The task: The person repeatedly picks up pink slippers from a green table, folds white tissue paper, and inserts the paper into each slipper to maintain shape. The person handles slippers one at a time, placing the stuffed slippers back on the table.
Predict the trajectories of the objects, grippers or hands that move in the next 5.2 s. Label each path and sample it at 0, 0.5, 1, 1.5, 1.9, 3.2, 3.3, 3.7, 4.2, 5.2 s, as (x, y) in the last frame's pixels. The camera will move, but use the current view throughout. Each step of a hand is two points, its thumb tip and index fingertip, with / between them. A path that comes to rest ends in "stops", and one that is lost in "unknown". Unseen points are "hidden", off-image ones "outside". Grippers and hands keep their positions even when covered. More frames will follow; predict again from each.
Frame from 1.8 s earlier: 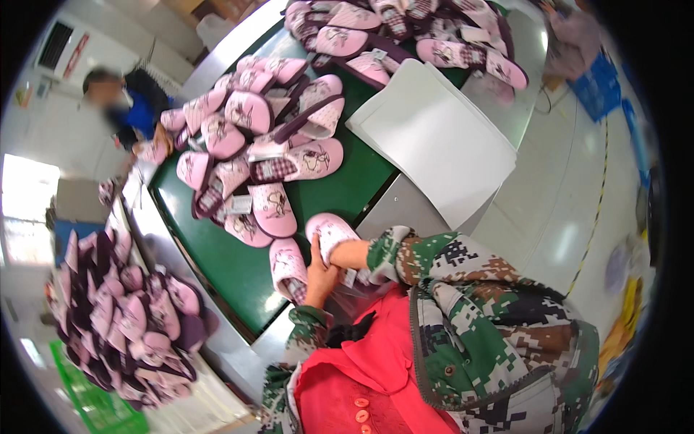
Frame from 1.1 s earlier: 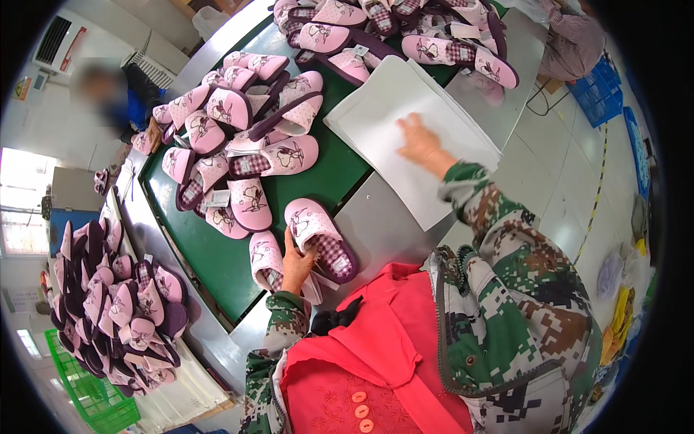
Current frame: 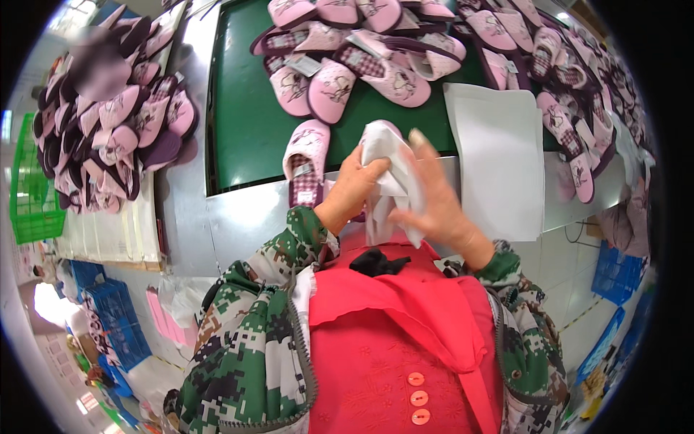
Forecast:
pink slipper with plaid insole: (307, 163) (311, 152) (298, 164) (307, 157) (315, 151) (319, 170) (321, 169) (328, 177) (331, 187) (318, 154)
white tissue paper: (390, 179) (316, 199) (326, 175) hidden hidden hidden hidden hidden hidden hidden
left hand: (389, 165)/(391, 152) (301, 166)/(294, 134) (308, 179)/(296, 143) (298, 178)/(295, 144) (300, 174)/(296, 140) (306, 169)/(309, 151) (305, 166)/(308, 150) (310, 173)/(315, 158) (317, 185)/(312, 159) (413, 182)/(419, 167)
right hand: (403, 194)/(405, 146) (327, 208)/(315, 193) (319, 195)/(315, 172) (305, 184)/(306, 171) (299, 168)/(302, 155) (300, 189)/(302, 189) (301, 187)/(303, 189) (305, 195)/(303, 194) (447, 176)/(451, 154) (496, 184)/(500, 180)

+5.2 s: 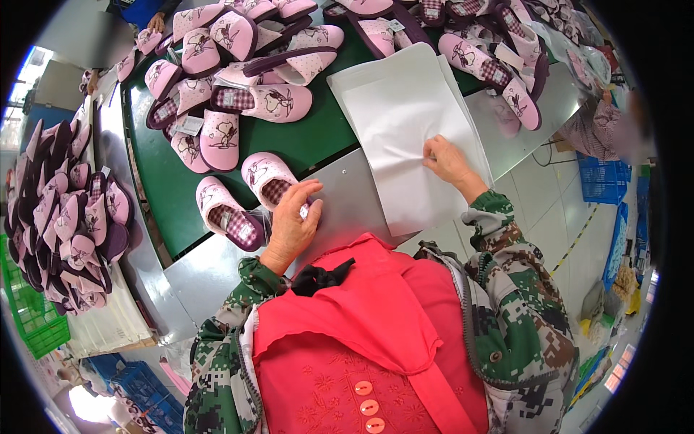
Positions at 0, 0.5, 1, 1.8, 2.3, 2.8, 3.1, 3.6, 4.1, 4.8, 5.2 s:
white tissue paper: (410, 143) (338, 197) (334, 218) (294, 169) (295, 165) (294, 175) (306, 172) (301, 175) (309, 220) (284, 191) (283, 196)
left hand: (317, 204)/(318, 187) (345, 205)/(347, 181) (331, 217)/(337, 207) (292, 155)/(291, 137) (256, 162)/(259, 143) (275, 158)/(277, 142) (302, 178)/(285, 123) (332, 198)/(316, 150) (318, 226)/(314, 201) (276, 196)/(260, 165) (279, 196)/(261, 164)
right hand: (426, 161)/(429, 155) (377, 202)/(373, 192) (427, 151)/(428, 145) (309, 202)/(299, 117) (345, 159)/(332, 137) (292, 217)/(279, 171) (337, 180)/(321, 160) (309, 167)/(285, 153) (318, 231)/(279, 206) (296, 202)/(287, 177) (300, 207)/(287, 195)

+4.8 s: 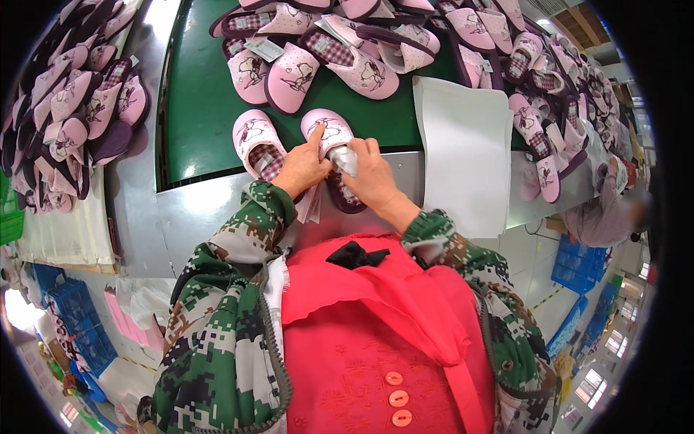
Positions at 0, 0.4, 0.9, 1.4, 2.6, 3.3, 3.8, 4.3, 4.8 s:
pink slipper with plaid insole: (334, 152) (333, 151) (335, 148) (334, 146) (337, 151) (332, 130) stops
white tissue paper: (464, 157) (464, 157) (464, 157) (464, 157) (464, 157) (462, 166) (426, 198) (419, 205) (425, 169)
left hand: (324, 161)/(319, 123) (325, 162)/(318, 124) (323, 167)/(318, 122) (319, 165)/(316, 121) (322, 159)/(313, 118) (365, 177)/(366, 160) (393, 213)/(405, 184) (377, 201)/(382, 179) (377, 153)/(376, 140)
right hand: (344, 175)/(348, 147) (349, 182)/(344, 165) (355, 200)/(346, 176) (332, 177)/(326, 153) (465, 170)/(470, 155) (464, 180)/(467, 174) (417, 211)/(416, 201) (465, 179)/(467, 174) (473, 170)/(473, 165)

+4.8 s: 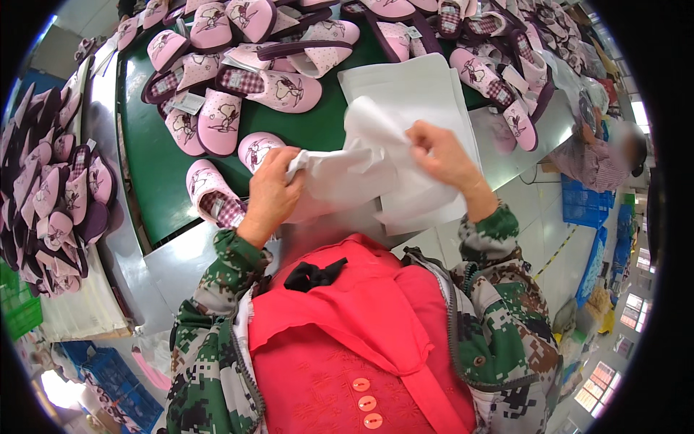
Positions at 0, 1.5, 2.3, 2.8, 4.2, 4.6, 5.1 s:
pink slipper with plaid insole: (216, 196) (216, 196) (216, 196) (216, 196) (211, 185) stops
white tissue paper: (347, 174) (306, 184) (238, 226) (222, 240) (200, 207) hidden hidden
left hand: (304, 170)/(300, 157) (308, 211)/(297, 148) (286, 235)/(289, 210) (230, 236)/(235, 214) (222, 210)/(206, 178) (222, 209)/(208, 177) (214, 206)/(198, 173)
right hand: (417, 151)/(416, 145) (309, 183)/(292, 168) (272, 199)/(246, 176) (256, 237)/(236, 216) (230, 207)/(216, 194) (236, 219)/(224, 201) (227, 219)/(218, 209)

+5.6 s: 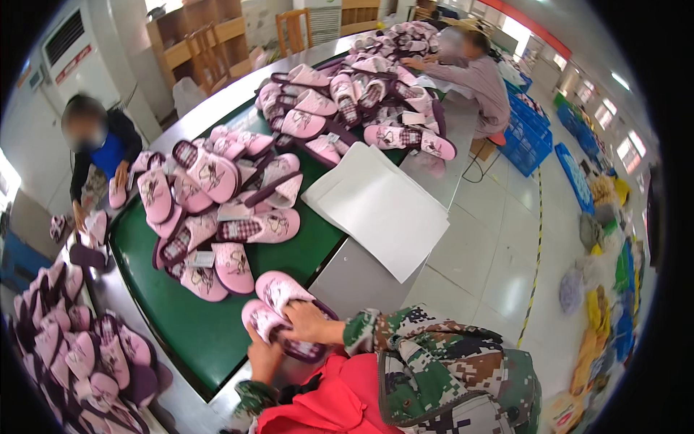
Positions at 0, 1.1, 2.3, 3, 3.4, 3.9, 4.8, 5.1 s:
pink slipper with plaid insole: hidden hidden (307, 322) (282, 377) (284, 339) stops
pink slipper with plaid insole: hidden hidden (262, 276) (291, 339) (306, 314) (317, 302) stops
white tissue paper: (380, 209) (380, 209) (380, 209) (380, 209) (380, 209) (380, 209) (378, 315) (335, 333)
left hand: (276, 338)/(243, 322) (280, 342)/(279, 338) (257, 339)/(258, 330) (292, 376)/(254, 364) (274, 327)/(260, 312) (281, 339)/(259, 326) (345, 313)/(342, 301) (307, 311)/(311, 305)
right hand: (282, 333)/(286, 314) (337, 200)/(334, 197) (299, 302)/(305, 295) (318, 323)/(297, 294) (326, 286)/(308, 269) (405, 224)/(401, 204) (348, 298)/(334, 281) (345, 339)/(323, 302)

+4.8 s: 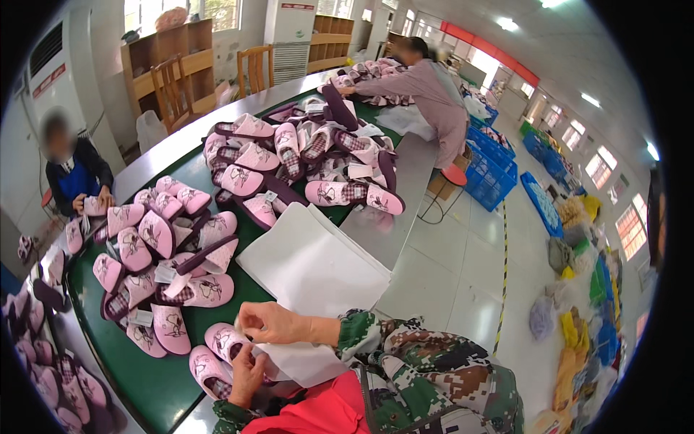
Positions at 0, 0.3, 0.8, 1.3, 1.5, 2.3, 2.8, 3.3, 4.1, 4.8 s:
pink slipper with plaid insole: (228, 343) (228, 343) (237, 346) (228, 342) (230, 340) (226, 337) (238, 341) (234, 352) (231, 347) (225, 357)
white tissue paper: (295, 358) (256, 374) (254, 356) (234, 346) (242, 347) hidden hidden hidden hidden hidden
left hand: (263, 356)/(260, 345) (226, 353)/(229, 348) (235, 354)/(216, 330) (233, 352)/(212, 328) (238, 352)/(218, 324) (223, 353)/(209, 324) (245, 365)/(231, 337) (229, 340)/(230, 329) (227, 343)/(215, 330) (218, 377)/(212, 367)
right hand: (252, 343)/(239, 328) (258, 379)/(236, 345) (265, 358)/(254, 354) (251, 369)/(239, 354) (253, 373)/(241, 359) (233, 355)/(232, 353) (242, 360)/(237, 355) (250, 369)/(235, 360) (244, 375)/(230, 368) (330, 269)/(329, 267)

